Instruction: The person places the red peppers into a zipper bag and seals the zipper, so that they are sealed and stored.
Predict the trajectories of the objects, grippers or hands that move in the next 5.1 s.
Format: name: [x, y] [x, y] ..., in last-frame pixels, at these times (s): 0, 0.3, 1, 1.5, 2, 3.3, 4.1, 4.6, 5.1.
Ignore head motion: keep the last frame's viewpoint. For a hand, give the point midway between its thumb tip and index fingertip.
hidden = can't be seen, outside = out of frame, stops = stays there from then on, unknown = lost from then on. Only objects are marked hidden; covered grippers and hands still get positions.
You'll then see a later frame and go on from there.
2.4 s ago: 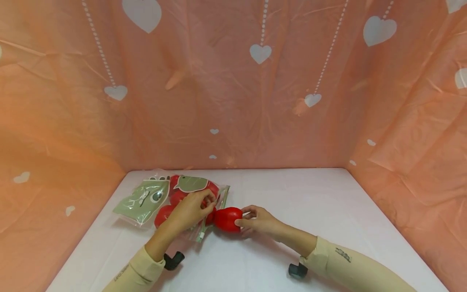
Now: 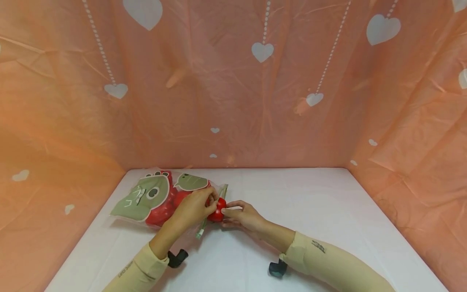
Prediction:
red bell pepper: [216, 210] [217, 209] [214, 210] [211, 209] [209, 213] [202, 215] [200, 215] [197, 217] [193, 218]
left hand: [214, 204] [214, 205] [213, 204] [209, 201] [210, 202] [209, 200] [209, 200] [211, 206] [201, 211]
right hand: [222, 209] [221, 209] [216, 207] [216, 208] [214, 211] [207, 216] [206, 218] [208, 220] [208, 222]

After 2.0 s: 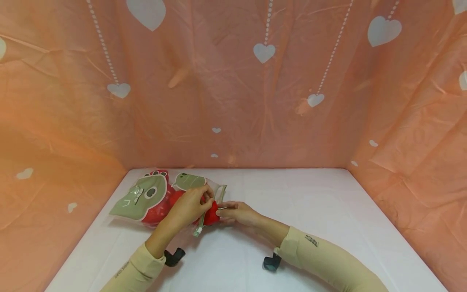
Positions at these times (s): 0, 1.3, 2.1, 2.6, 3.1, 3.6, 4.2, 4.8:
red bell pepper: [209, 213] [202, 214] [201, 214] [198, 216] [194, 217] stops
left hand: [211, 201] [210, 200] [209, 200] [212, 205] [202, 210] [189, 227] [188, 240] [187, 242]
right hand: [214, 211] [208, 216] [207, 217] [208, 220] [208, 222] [207, 235] [196, 245] [191, 243]

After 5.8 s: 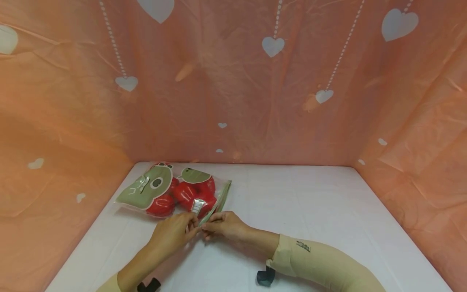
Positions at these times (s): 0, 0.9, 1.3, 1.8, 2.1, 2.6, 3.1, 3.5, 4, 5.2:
red bell pepper: [203, 206] [204, 206] [205, 202] [207, 197] [207, 195] [207, 195] [207, 194] [207, 192] [210, 187] [212, 186]
left hand: [196, 230] [195, 232] [195, 233] [197, 227] [201, 224] [198, 224] [200, 223] [202, 221] [205, 217] [206, 219]
right hand: [200, 228] [204, 225] [208, 219] [211, 210] [209, 207] [209, 208] [211, 204] [213, 201] [217, 194] [222, 186]

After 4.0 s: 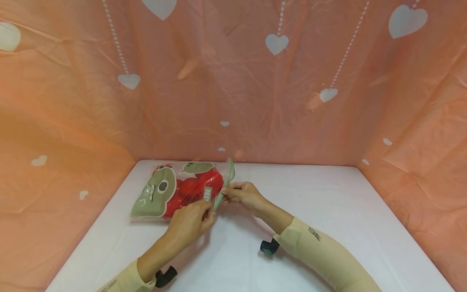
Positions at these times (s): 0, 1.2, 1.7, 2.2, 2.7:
red bell pepper: [212, 187] [215, 185] [217, 186] [220, 189] [224, 196]
clear zipper bag with green cartoon print: [185, 191] [187, 191] [189, 191] [190, 191] [196, 193]
left hand: [207, 217] [208, 218] [209, 220] [210, 224] [210, 231]
right hand: [219, 193] [225, 186] [227, 184] [231, 181] [243, 177]

